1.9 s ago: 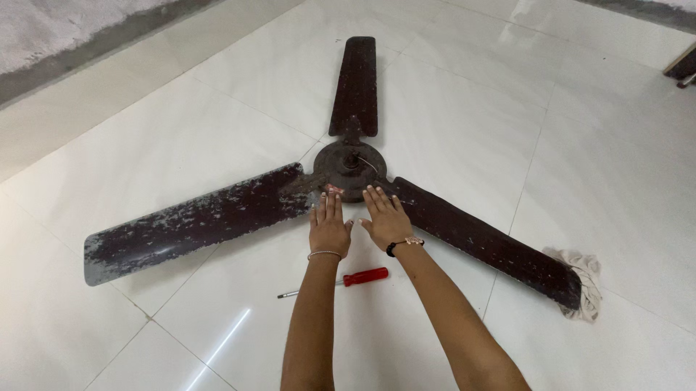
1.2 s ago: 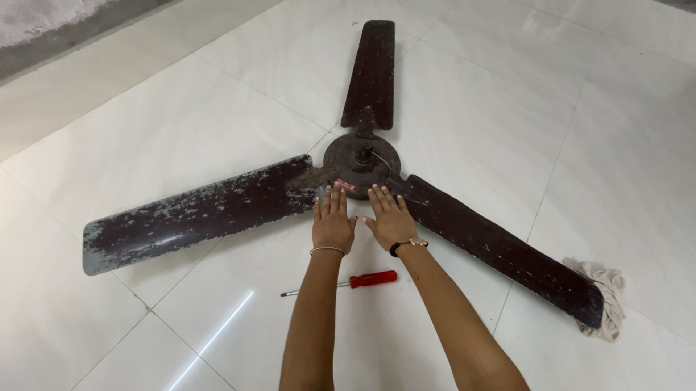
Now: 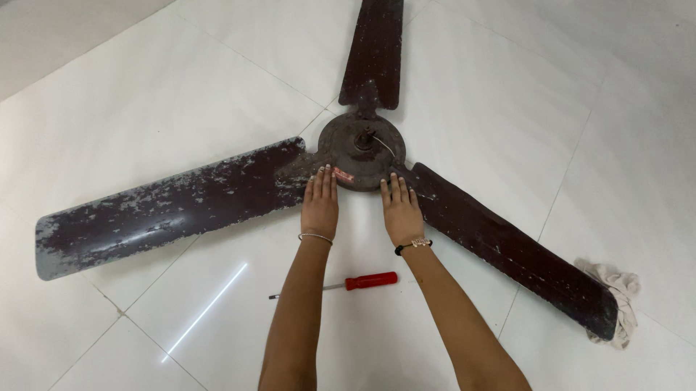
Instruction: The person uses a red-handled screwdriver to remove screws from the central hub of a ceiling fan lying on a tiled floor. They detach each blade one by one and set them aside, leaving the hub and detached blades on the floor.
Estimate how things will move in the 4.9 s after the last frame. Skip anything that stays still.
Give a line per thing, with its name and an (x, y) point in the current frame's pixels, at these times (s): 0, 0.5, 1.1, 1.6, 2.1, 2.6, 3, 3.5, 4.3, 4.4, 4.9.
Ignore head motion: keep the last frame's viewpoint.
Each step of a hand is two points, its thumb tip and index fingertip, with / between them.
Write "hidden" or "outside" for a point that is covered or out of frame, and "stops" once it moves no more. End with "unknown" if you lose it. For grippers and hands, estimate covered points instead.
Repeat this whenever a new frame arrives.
red-handled screwdriver: (349, 283) (349, 283) (349, 283) (392, 230) (440, 133) (427, 141) (429, 139) (429, 139) (429, 142) (431, 139) (404, 139)
dark brown three-blade ceiling fan: (362, 151) (360, 150) (365, 157) (350, 171) stops
left hand: (330, 203)/(333, 171) (303, 206)/(311, 172) (314, 227)/(319, 193) (397, 234)/(406, 197) (434, 145)/(435, 117) (423, 150)/(425, 125) (427, 150)/(427, 124) (425, 147)/(427, 123) (428, 150)/(429, 121) (429, 149)/(430, 121) (406, 153)/(398, 110)
right hand: (391, 204)/(385, 179) (394, 203)/(388, 180) (376, 248)/(368, 226) (397, 238)/(389, 229) (434, 128)/(450, 110) (422, 137)/(437, 121) (424, 137)/(441, 121) (425, 135)/(441, 119) (427, 135)/(446, 119) (428, 135)/(445, 118) (400, 150)/(400, 131)

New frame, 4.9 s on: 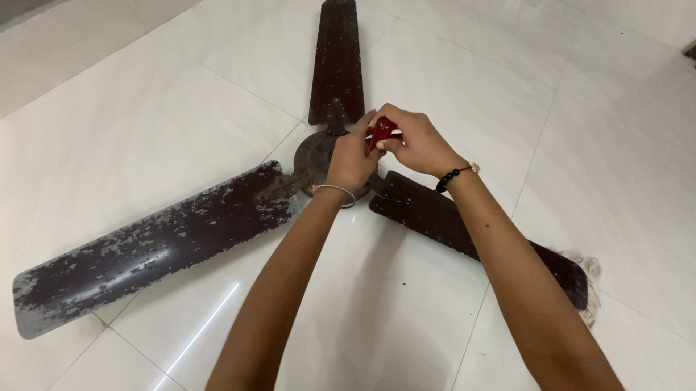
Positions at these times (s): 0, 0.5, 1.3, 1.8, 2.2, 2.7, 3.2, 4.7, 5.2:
left hand: (383, 150)/(373, 113) (386, 143)/(383, 129) (387, 141)/(380, 125) (384, 139)/(383, 119) (382, 137)/(379, 123) (384, 137)/(382, 123) (381, 136)/(379, 121) (384, 136)/(384, 121) (387, 134)/(386, 117)
right hand: (376, 144)/(376, 128) (379, 143)/(378, 123) (382, 128)/(380, 121) (383, 126)/(392, 117) (383, 128)/(381, 125) (380, 129)/(390, 118) (381, 124)/(376, 111) (383, 127)/(381, 117) (384, 122)/(393, 113)

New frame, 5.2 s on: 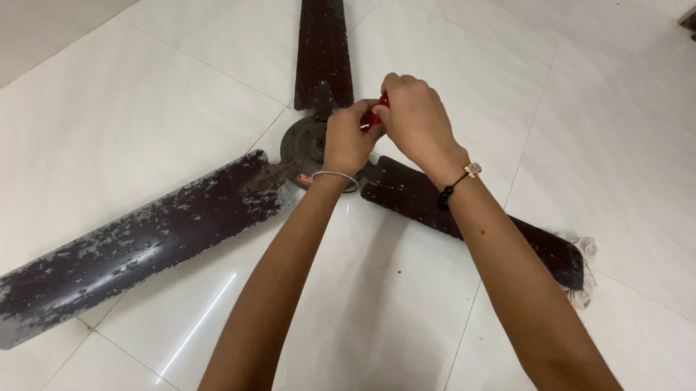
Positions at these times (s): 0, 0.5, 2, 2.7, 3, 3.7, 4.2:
red-handled screwdriver: (372, 116) (373, 111) (371, 125) (369, 139) (362, 177) (361, 171) (342, 145)
small dark screw: hidden hidden hidden hidden (347, 229) (343, 205) (343, 205)
left hand: (381, 123)/(380, 105) (377, 126)/(378, 109) (384, 132)/(378, 123) (382, 154)/(370, 138) (369, 195)/(360, 182) (342, 230)/(337, 229) (310, 178)/(310, 161)
right hand: (378, 110)/(387, 100) (377, 115)/(384, 102) (388, 124)/(377, 119) (383, 134)/(372, 129) (372, 159)/(364, 155) (380, 145)/(371, 140) (367, 128)/(357, 117)

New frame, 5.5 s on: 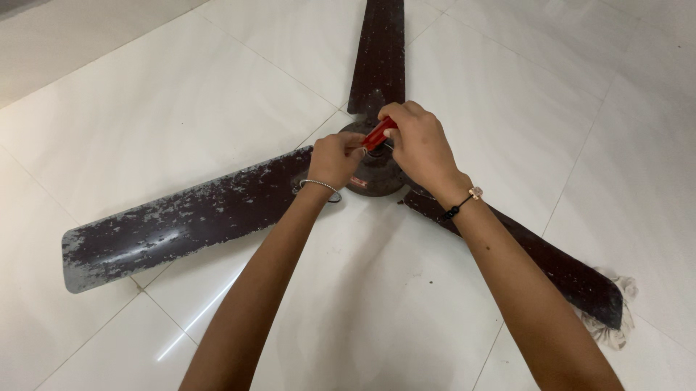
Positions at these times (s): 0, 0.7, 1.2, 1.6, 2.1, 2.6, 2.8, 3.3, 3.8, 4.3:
red-handled screwdriver: (371, 141) (370, 141) (369, 140) (353, 132) (361, 147) (353, 136) (354, 137) (352, 133) stops
left hand: (361, 151)/(362, 137) (362, 148)/(363, 137) (366, 147)/(364, 132) (354, 147)/(350, 116) (362, 168)/(354, 144) (360, 142)/(357, 132) (363, 140)/(357, 136) (362, 135)/(358, 121) (355, 137)/(355, 120) (361, 137)/(360, 116)
right hand: (388, 130)/(382, 117) (384, 131)/(375, 121) (382, 134)/(373, 122) (372, 124)/(357, 114) (377, 142)/(363, 138) (351, 118)/(367, 112) (361, 126)/(364, 121) (359, 131)/(367, 119) (354, 129)/(364, 119) (361, 120)/(372, 112)

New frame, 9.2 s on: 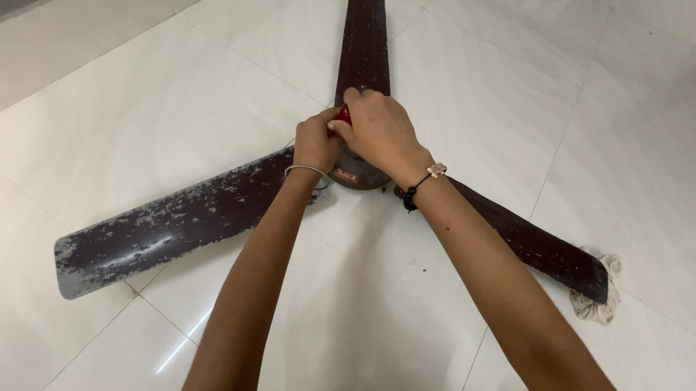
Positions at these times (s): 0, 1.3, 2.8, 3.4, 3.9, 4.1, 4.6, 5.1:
red-handled screwdriver: (343, 117) (338, 126) (343, 124) (352, 123) (336, 123) (342, 114) (334, 132) (336, 118)
left hand: (343, 132)/(344, 112) (347, 133)/(348, 117) (349, 134)/(346, 110) (356, 133)/(357, 109) (342, 127)/(345, 110) (345, 131)/(344, 108) (342, 139)/(343, 129) (342, 130)/(343, 107)
right hand: (344, 125)/(351, 113) (345, 121)/(349, 115) (359, 122)/(354, 116) (370, 124)/(363, 115) (355, 118)/(342, 119) (340, 123)/(348, 108) (349, 131)/(343, 123) (340, 123)/(343, 111)

